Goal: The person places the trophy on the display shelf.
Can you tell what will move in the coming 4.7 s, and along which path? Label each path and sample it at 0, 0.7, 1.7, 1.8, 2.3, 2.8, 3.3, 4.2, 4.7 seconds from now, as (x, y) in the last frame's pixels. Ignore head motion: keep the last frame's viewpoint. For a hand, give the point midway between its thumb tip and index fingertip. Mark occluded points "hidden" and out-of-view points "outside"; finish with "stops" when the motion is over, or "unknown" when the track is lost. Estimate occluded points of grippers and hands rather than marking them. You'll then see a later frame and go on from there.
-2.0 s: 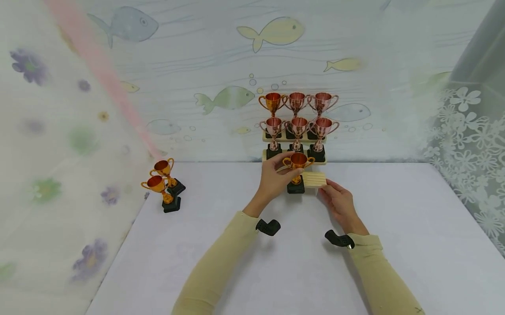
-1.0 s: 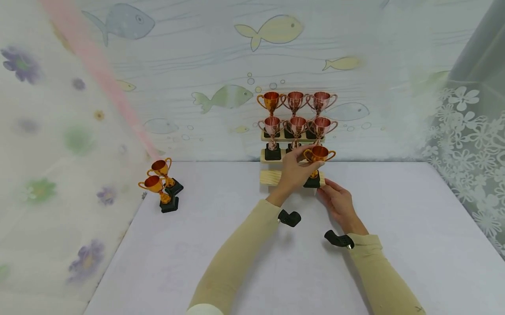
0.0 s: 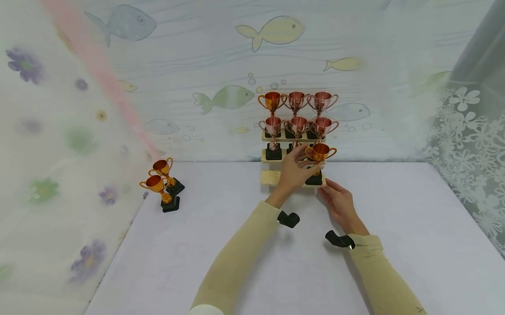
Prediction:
gold trophy with black base: (163, 192) (163, 192) (163, 192) (163, 192) (163, 192) (162, 194) (161, 194) (173, 192) (215, 191)
left hand: (313, 155) (267, 174) (143, 181) (144, 180) (151, 180) (152, 182) (155, 186) (165, 183) (210, 182)

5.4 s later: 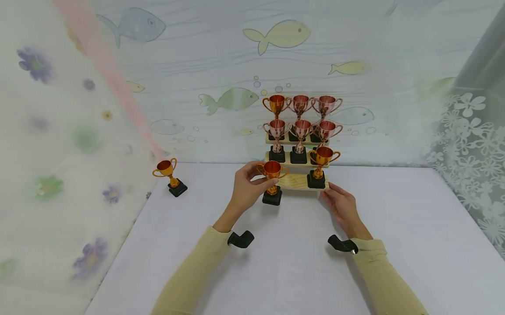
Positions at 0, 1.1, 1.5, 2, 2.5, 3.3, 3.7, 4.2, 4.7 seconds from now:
gold trophy with black base: (272, 182) (296, 168) stops
left hand: (270, 172) (296, 157) (296, 157) (297, 156) (285, 162) (197, 169) (153, 155) (163, 158) (167, 164)

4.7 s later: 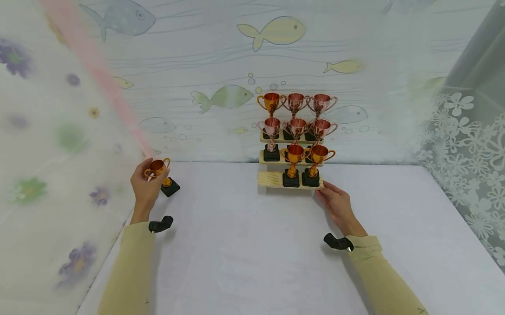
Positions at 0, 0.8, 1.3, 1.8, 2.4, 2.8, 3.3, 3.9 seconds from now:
gold trophy with black base: (163, 178) (165, 177) (173, 176) (202, 171) (240, 173) (256, 171) (268, 169) (271, 166)
left hand: (159, 164) (158, 166) (167, 164) (197, 159) (236, 161) (253, 159) (267, 158) (271, 154)

